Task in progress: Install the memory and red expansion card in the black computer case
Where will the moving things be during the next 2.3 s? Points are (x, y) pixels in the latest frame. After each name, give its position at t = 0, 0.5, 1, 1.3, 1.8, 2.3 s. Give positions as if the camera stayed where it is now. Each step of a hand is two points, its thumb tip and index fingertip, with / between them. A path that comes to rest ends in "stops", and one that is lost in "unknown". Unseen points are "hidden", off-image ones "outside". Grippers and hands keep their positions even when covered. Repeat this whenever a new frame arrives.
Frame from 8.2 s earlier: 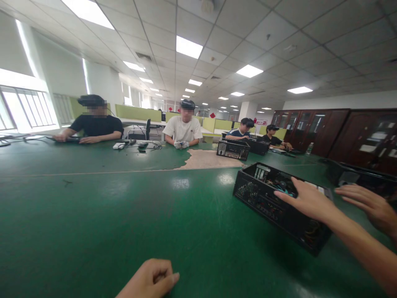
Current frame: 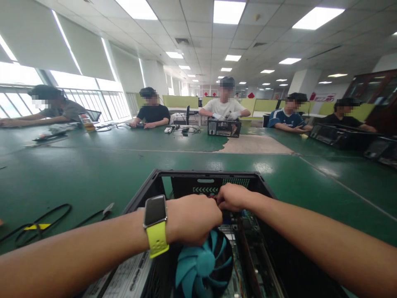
green memory stick: hidden hidden hidden (224, 201) (225, 226) (230, 227)
left hand: (205, 227)/(208, 230) (201, 214)/(203, 208) unknown
right hand: (222, 208)/(219, 206) (224, 211)/(221, 208) (220, 213)/(220, 208) (230, 211)/(233, 212) (246, 226)/(252, 231) (245, 229)/(248, 232)

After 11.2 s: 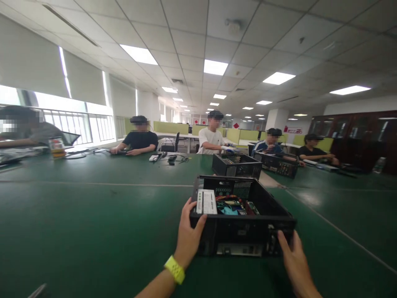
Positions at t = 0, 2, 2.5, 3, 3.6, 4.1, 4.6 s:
black computer case with teal fan: (241, 219) (225, 175) stops
black computer case with red card: hidden hidden (352, 247) (348, 256) outside stops
dark memory stick: hidden hidden hidden hidden (264, 273) outside hidden
right hand: (280, 231)/(286, 227) (203, 215)/(205, 228) unknown

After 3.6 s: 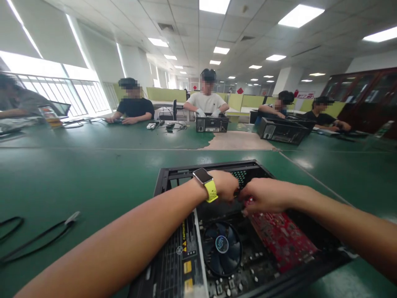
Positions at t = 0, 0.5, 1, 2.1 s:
dark memory stick: (238, 199) (224, 217) hidden (211, 226)
left hand: (235, 201)/(230, 200) (217, 208)/(216, 216) (205, 202)/(202, 201) (200, 261)/(192, 259)
right hand: (245, 212)/(240, 209) (243, 220)/(241, 220) unknown

